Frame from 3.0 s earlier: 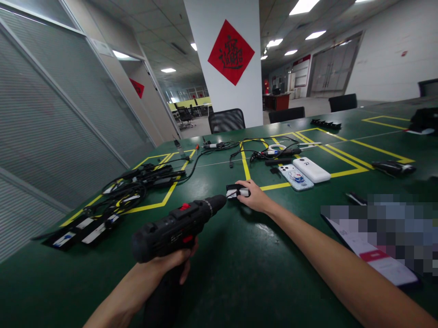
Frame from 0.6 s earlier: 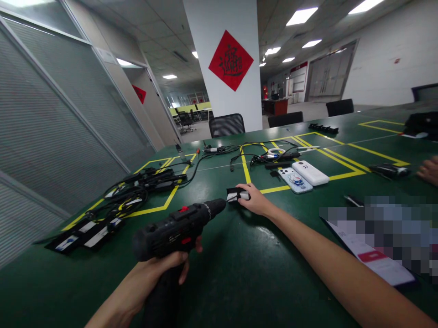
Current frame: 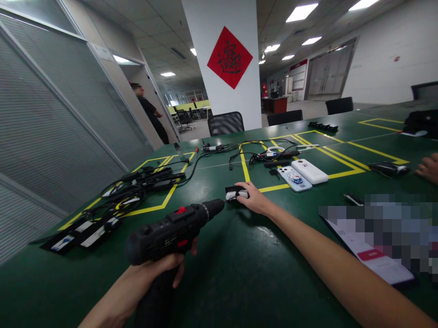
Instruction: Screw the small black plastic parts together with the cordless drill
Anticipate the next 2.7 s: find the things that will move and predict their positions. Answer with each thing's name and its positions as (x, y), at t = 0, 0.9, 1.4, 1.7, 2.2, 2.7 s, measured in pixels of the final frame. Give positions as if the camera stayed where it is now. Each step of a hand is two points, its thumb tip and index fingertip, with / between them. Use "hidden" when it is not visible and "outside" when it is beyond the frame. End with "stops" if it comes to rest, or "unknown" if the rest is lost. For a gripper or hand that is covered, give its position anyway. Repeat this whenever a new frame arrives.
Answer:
left hand: (186, 251)/(192, 231) (189, 253)/(196, 235) (190, 252)/(196, 237) (189, 253)/(197, 241) (189, 256)/(196, 245) (190, 254)/(197, 245)

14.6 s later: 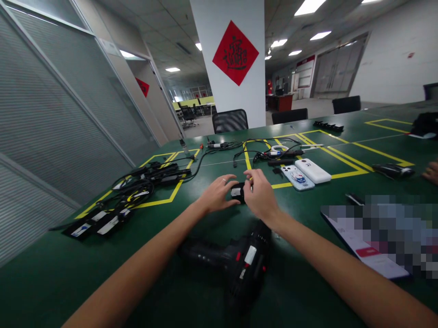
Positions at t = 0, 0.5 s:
right hand: (249, 182)/(242, 173) (251, 187)/(249, 180)

